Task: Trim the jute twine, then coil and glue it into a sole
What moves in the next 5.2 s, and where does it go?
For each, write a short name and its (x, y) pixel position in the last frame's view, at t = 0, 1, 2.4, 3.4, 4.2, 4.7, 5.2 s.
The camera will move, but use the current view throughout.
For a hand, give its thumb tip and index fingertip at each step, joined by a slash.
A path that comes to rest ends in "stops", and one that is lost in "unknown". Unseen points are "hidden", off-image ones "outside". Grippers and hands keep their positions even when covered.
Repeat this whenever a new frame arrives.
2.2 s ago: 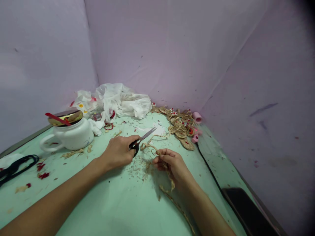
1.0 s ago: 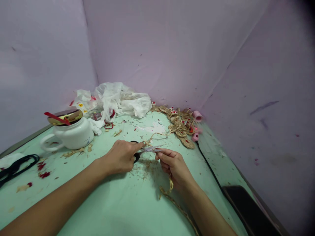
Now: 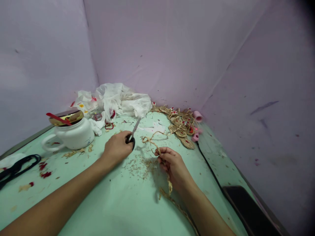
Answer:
black-handled scissors: (132, 134) hidden (126, 136) (136, 135) (143, 151) (138, 140) (132, 131)
braided jute twine: (165, 168) (164, 144) (161, 157) (170, 161) (166, 155) (170, 160) (161, 162)
right hand: (160, 156)/(158, 153) (166, 143)/(159, 154) (159, 150)/(154, 151) (162, 152)/(158, 146) (165, 149)/(160, 143) (164, 150)/(160, 145) (155, 156)/(150, 153)

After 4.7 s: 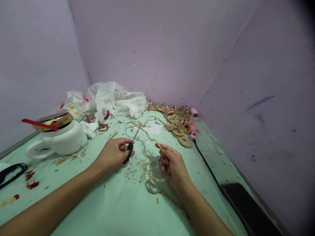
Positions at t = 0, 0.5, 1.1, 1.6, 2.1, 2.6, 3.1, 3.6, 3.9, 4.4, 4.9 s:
black-handled scissors: (133, 142) (127, 132) (135, 120) (143, 131) (137, 152) (138, 152) (137, 153) (138, 154) (138, 154) (127, 139) (129, 136)
braided jute twine: (166, 162) (157, 164) (145, 146) (153, 165) (162, 172) (163, 178) (164, 179) (165, 180) (164, 180) (162, 178) (145, 172)
left hand: (136, 150)/(133, 143) (134, 135)/(130, 131) (138, 128)/(136, 121) (145, 137)/(144, 134) (128, 162)/(137, 149) (129, 160)/(138, 146) (127, 162)/(139, 148) (126, 161)/(139, 151) (124, 160)/(139, 153) (135, 145)/(132, 139) (138, 144)/(133, 134)
right hand: (160, 151)/(156, 146) (151, 159)/(145, 155) (147, 152)/(145, 143) (148, 155)/(148, 154) (152, 155)/(150, 151) (151, 156)/(149, 152) (150, 157)/(148, 154) (150, 158)/(146, 155) (150, 157)/(148, 157) (149, 159)/(149, 157) (141, 172)/(143, 170)

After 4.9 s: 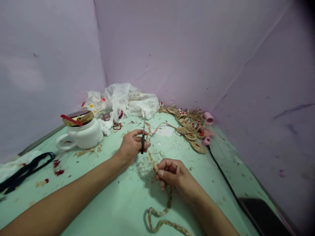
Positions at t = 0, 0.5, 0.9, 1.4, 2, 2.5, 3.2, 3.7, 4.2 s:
black-handled scissors: (143, 136) (152, 141) (150, 151) (152, 155) (151, 155) (141, 139) (144, 140) (150, 148) (150, 151)
braided jute twine: (158, 173) (159, 168) (180, 181) (181, 184) (181, 185) (181, 187) (174, 174) (168, 159) (166, 164)
left hand: (152, 144)/(147, 135) (160, 152)/(155, 141) (145, 159)/(151, 151) (141, 162)/(154, 151) (140, 158)/(152, 153) (150, 146)/(144, 139) (148, 150)/(145, 141) (140, 156)/(152, 143) (139, 158)/(153, 147)
right hand: (156, 172)/(157, 171) (155, 167)/(152, 167) (166, 157)/(163, 155) (165, 161)/(159, 155) (166, 159)/(162, 159) (162, 159)/(159, 159) (165, 160)/(160, 152) (169, 161)/(163, 143) (166, 166)/(156, 149)

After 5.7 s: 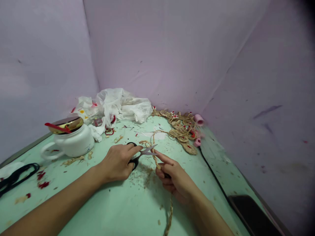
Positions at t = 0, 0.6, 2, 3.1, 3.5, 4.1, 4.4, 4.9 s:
black-handled scissors: (141, 153) (139, 154) (141, 128) (136, 158) stops
braided jute twine: (159, 168) (158, 170) (149, 171) (166, 169) stops
left hand: (131, 161)/(143, 150) (127, 160)/(141, 152) (146, 138)/(144, 131) (126, 166)/(136, 154) (128, 165)/(136, 153) stops
right hand: (160, 171)/(151, 150) (159, 173)/(147, 155) (145, 173)/(149, 177) (160, 158)/(158, 153) stops

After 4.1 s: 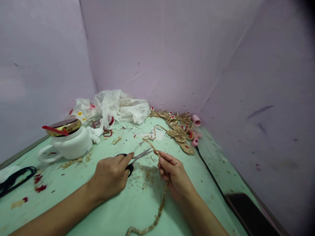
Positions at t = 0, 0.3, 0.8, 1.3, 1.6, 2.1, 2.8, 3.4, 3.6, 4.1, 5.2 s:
black-handled scissors: (134, 158) (134, 158) (134, 157) (133, 157) (133, 156) (134, 137) (139, 138) (149, 142) (141, 146) (140, 157) (140, 156)
braided jute twine: (165, 170) (165, 171) (165, 171) (165, 172) (165, 172) (157, 167) (137, 184) (158, 175) (162, 173) (162, 176) (166, 177)
left hand: (126, 166)/(134, 154) (126, 165)/(132, 154) (126, 165)/(133, 154) (125, 163)/(133, 152) (123, 165)/(132, 153) (141, 140)/(138, 135) (145, 145)/(142, 135) (154, 152)/(151, 144) (140, 158)/(143, 149) (131, 163)/(141, 153) (130, 163)/(140, 153)
right hand: (157, 157)/(155, 152) (159, 157)/(156, 152) (158, 158)/(155, 152) (157, 158)/(154, 152) (157, 158)/(154, 152) (152, 161)/(150, 159) (133, 206)/(141, 206) (153, 160)/(153, 160) (157, 157)/(156, 155) (157, 158)/(156, 153) (157, 158)/(156, 157)

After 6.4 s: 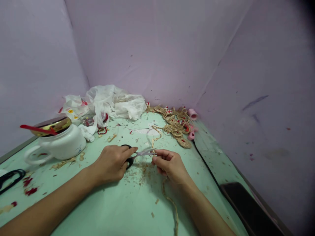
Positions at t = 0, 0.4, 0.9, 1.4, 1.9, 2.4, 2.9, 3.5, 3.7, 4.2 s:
black-handled scissors: (137, 154) (137, 155) (134, 146) (134, 147) (133, 147) (136, 153) (134, 148) (135, 150) (138, 154) (137, 153)
braided jute twine: (162, 176) (162, 173) (160, 169) (161, 164) (160, 166) (161, 168) (165, 159) (168, 169) (165, 169) (161, 164)
left hand: (125, 161)/(136, 150) (124, 161)/(137, 151) (126, 156)/(135, 147) (126, 156)/(135, 147) (127, 154)/(134, 146) (125, 161)/(136, 148) (126, 156)/(134, 146) (127, 159)/(135, 148) (128, 162)/(137, 151) (126, 159)/(137, 149)
right hand: (151, 157)/(152, 153) (151, 157)/(151, 155) (152, 158)/(151, 150) (156, 159)/(150, 149) (153, 153)/(149, 147) (154, 155)/(152, 152) (159, 155)/(162, 155) (163, 147)/(161, 150) (154, 151)/(152, 152) (156, 149)/(152, 151)

